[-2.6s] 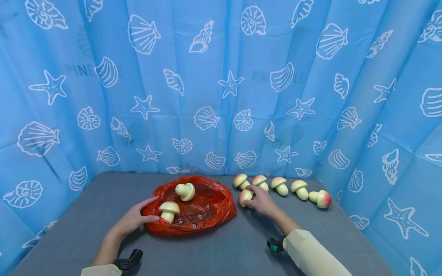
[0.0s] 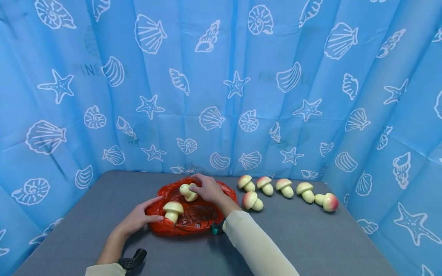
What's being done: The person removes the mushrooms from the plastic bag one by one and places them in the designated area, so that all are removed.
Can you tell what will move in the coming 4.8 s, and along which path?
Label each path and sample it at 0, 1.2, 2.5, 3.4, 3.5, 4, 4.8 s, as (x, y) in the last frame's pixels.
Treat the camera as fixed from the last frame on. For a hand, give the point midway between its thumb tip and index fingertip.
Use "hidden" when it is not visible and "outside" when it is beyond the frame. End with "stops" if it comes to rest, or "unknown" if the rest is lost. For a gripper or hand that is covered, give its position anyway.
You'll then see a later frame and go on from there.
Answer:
cream toy mushroom with red-tipped cap: (189, 192) (194, 199) (228, 187) (270, 183) (272, 184) (277, 189) (277, 199)
right hand: (194, 182) (195, 197) (232, 181) (280, 181) (281, 182) (286, 188) (286, 200)

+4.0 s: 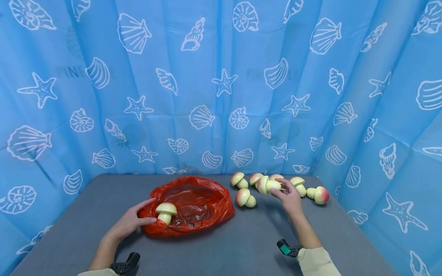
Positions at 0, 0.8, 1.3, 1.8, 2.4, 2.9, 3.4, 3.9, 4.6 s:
cream toy mushroom with red-tipped cap: (268, 185) (268, 195) (268, 196) stops
right hand: (278, 184) (278, 195) (278, 198) (278, 200) (279, 198) (280, 188) (249, 188) (219, 194) (190, 201)

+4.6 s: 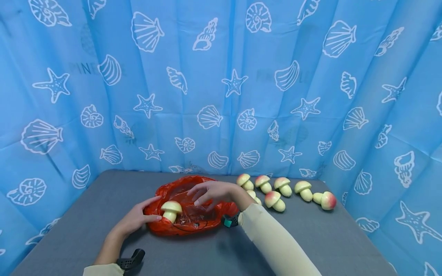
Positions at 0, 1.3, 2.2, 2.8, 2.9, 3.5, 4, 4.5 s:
cream toy mushroom with red-tipped cap: (171, 210) (171, 213) (177, 211) (192, 201) (194, 200) (215, 189) (240, 183) (265, 184)
right hand: (196, 201) (175, 208) (182, 203) (197, 194) (199, 193) (221, 182) (248, 176) (275, 177)

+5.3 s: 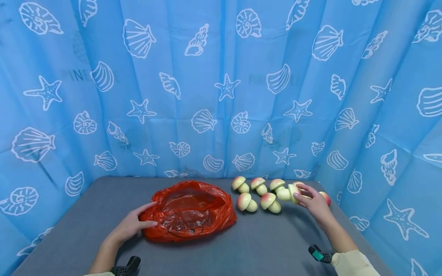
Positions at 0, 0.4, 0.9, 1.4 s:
cream toy mushroom with red-tipped cap: (289, 194) (292, 202) (295, 206) (295, 206)
right hand: (299, 189) (302, 198) (304, 202) (306, 201)

